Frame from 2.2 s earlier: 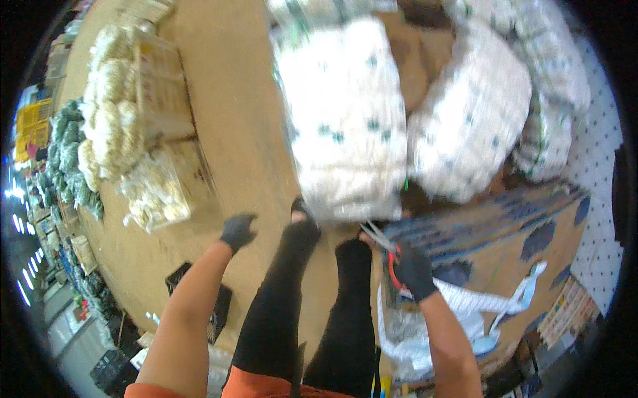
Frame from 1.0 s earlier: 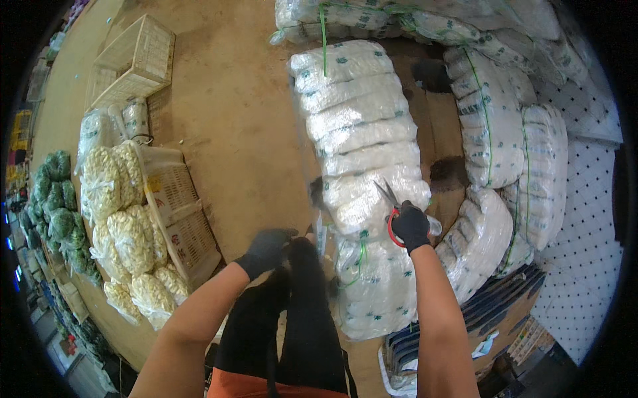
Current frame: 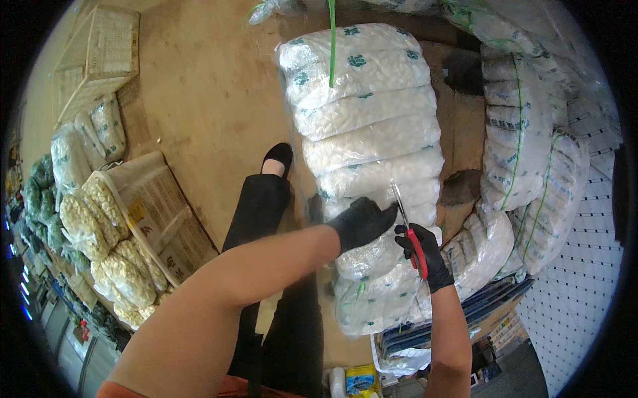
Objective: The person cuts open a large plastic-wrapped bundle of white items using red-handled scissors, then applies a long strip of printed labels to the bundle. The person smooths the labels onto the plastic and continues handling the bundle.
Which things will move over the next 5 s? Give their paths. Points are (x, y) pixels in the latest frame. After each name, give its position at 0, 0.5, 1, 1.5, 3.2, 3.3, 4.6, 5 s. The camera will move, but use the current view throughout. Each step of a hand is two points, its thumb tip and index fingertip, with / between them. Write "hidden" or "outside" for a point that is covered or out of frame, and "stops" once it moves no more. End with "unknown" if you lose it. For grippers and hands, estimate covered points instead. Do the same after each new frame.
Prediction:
red-handled scissors: (410, 233) (393, 232) (399, 190) (392, 147) (385, 89) (384, 91) (380, 69) (442, 157)
clear plastic wrap of large white bundle: (367, 149) (363, 152) (363, 145) (366, 137) (353, 131) (354, 130) (349, 131) (360, 132)
left hand: (376, 220)/(387, 204) (363, 242)/(359, 243) (355, 186)/(352, 183) (350, 172)/(343, 169) (325, 84)/(324, 77) (327, 83)/(325, 77) (303, 52)/(311, 46) (333, 201)/(332, 201)
right hand: (400, 237)/(398, 230) (387, 238)/(383, 234) (391, 193)/(384, 195) (381, 147)/(378, 155) (383, 79)/(370, 90) (382, 81)/(369, 92) (371, 70)/(365, 69) (442, 167)/(440, 155)

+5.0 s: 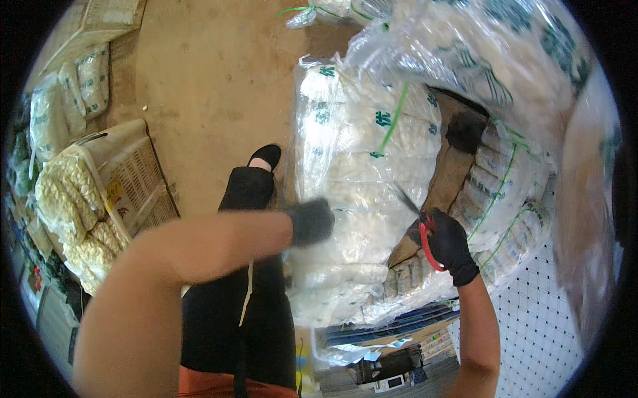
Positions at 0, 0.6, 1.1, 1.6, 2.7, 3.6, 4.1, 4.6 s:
red-handled scissors: (424, 221) (369, 253) (375, 264) (370, 263) (376, 283) (339, 320) (293, 358) (335, 351)
clear plastic wrap of large white bundle: (359, 169) (358, 192) (354, 200) (354, 214) (361, 221) stops
left hand: (318, 226)/(317, 225) (324, 270)/(322, 271) (331, 284)/(327, 284) (326, 291)/(325, 290) (307, 292)/(321, 282) (300, 285)/(309, 277) (270, 265)/(277, 261) (274, 341)/(277, 335)
right hand: (421, 230)/(423, 219) (375, 259)/(376, 255) (379, 269)/(378, 265) (364, 277)/(365, 275) (368, 288)/(383, 280) (346, 320)/(341, 315) (296, 354)/(296, 356) (329, 353)/(329, 356)

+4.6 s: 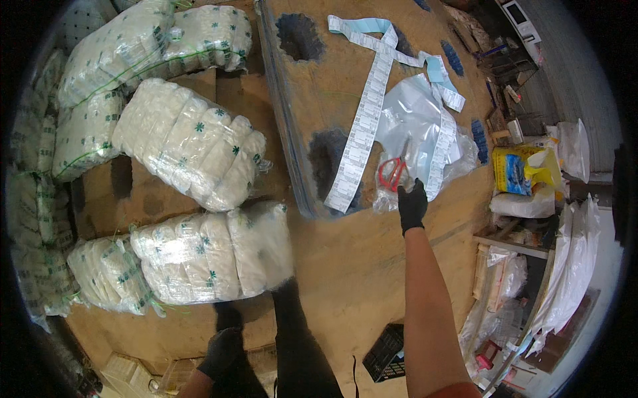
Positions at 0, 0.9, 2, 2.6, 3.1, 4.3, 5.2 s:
long strip of printed labels with blue backing: (377, 85) (374, 54) hidden hidden hidden hidden hidden
left hand: (238, 343)/(237, 334) (352, 298)/(336, 280) unknown
right hand: (402, 185)/(417, 179) (349, 197)/(348, 195) (375, 373)/(346, 377) unknown

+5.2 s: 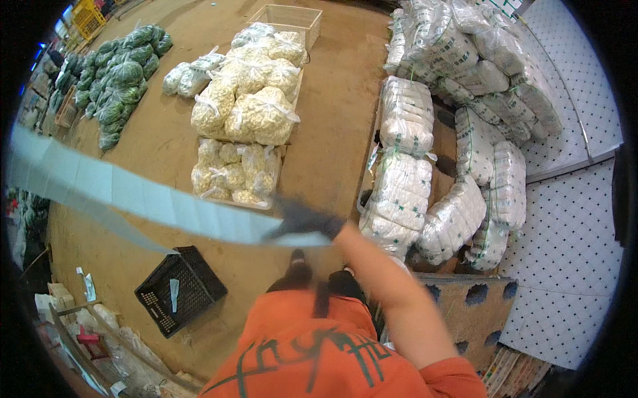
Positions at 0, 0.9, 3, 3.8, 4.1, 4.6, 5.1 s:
long strip of printed labels with blue backing: (169, 207) (227, 163) (169, 71) (235, 124) (245, 150) (249, 154) (215, 109)
length of printed labels with blue backing: hidden hidden outside (235, 60) (229, 83) (222, 76) (227, 94)
left hand: (123, 178)/(132, 176) (27, 195)/(38, 194) (179, 90)/(181, 89) (240, 108)/(240, 113) (247, 136)/(247, 144) (250, 139)/(248, 147) (214, 99)/(212, 106)
right hand: (265, 242)/(263, 193) (360, 135)/(358, 134) outside (276, 40)/(282, 39) (273, 128)/(279, 112) (249, 64)/(248, 66) (255, 91)/(254, 92)

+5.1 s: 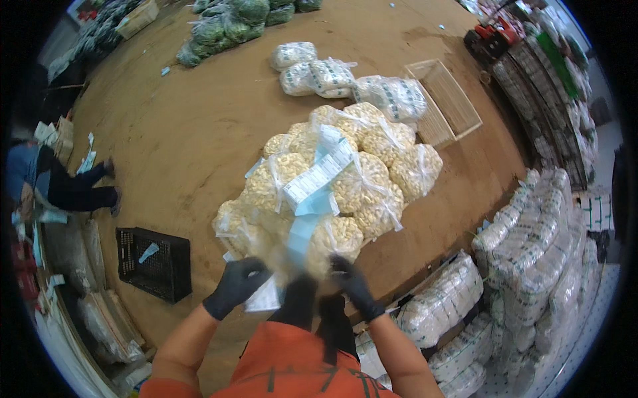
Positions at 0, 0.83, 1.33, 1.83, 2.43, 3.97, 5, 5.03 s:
long strip of printed labels with blue backing: (263, 295) (452, 357) (439, 372) (423, 397) outside outside (454, 282) (451, 278)
short strip of labels: hidden (334, 267) (339, 252) stops
white printed label: hidden hidden hidden hidden hidden outside (477, 316) (478, 310)
left hand: (272, 275)/(266, 273) (461, 342)/(473, 326) (486, 343)/(489, 334) outside/(393, 394) outside/(433, 386) outside (466, 296)/(471, 294) (465, 295)/(470, 293)
right hand: (329, 276)/(332, 257) outside outside outside/(439, 396) outside outside (471, 324)/(472, 325) (472, 319)/(473, 320)

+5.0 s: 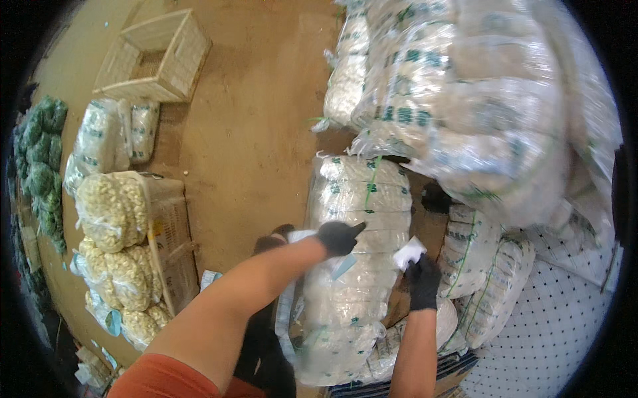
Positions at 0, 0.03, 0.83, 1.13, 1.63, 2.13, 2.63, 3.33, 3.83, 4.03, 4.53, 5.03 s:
long strip of printed labels with blue backing: (304, 244) (299, 236) (292, 194) (295, 199) (295, 202) (294, 202) (297, 219) (296, 232) (296, 226) (294, 228) (294, 242) (311, 249)
clear plastic wrap of large white bundle: (357, 244) (357, 244) (344, 229) (341, 226) (339, 223) (338, 220) (350, 216) stops
white printed label: (409, 253) (405, 239) (359, 168) (354, 169) (347, 170) (345, 169) (350, 167) stops
white printed label: hidden hidden hidden hidden hidden hidden hidden (322, 244) (333, 237) (366, 207) (355, 197) (354, 198)
left hand: (354, 240)/(365, 224) (355, 234)/(368, 219) (316, 175)/(329, 172) (314, 176)/(327, 174) (313, 179)/(329, 174) (309, 183)/(331, 172) (324, 226)/(316, 211) (320, 259)/(317, 250) (316, 251)/(314, 243) (298, 247)/(295, 236) (300, 259)/(295, 247) (316, 268)/(310, 254)
right hand: (414, 261)/(419, 261) (412, 249)/(417, 248) (359, 175)/(363, 172) (345, 186)/(353, 176) (352, 183)/(353, 173) (346, 191)/(351, 175) (330, 242)/(338, 232) (325, 254)/(331, 242) (338, 241)/(339, 238) (379, 212)/(379, 213) (346, 217)/(350, 201) (331, 259)/(339, 247)

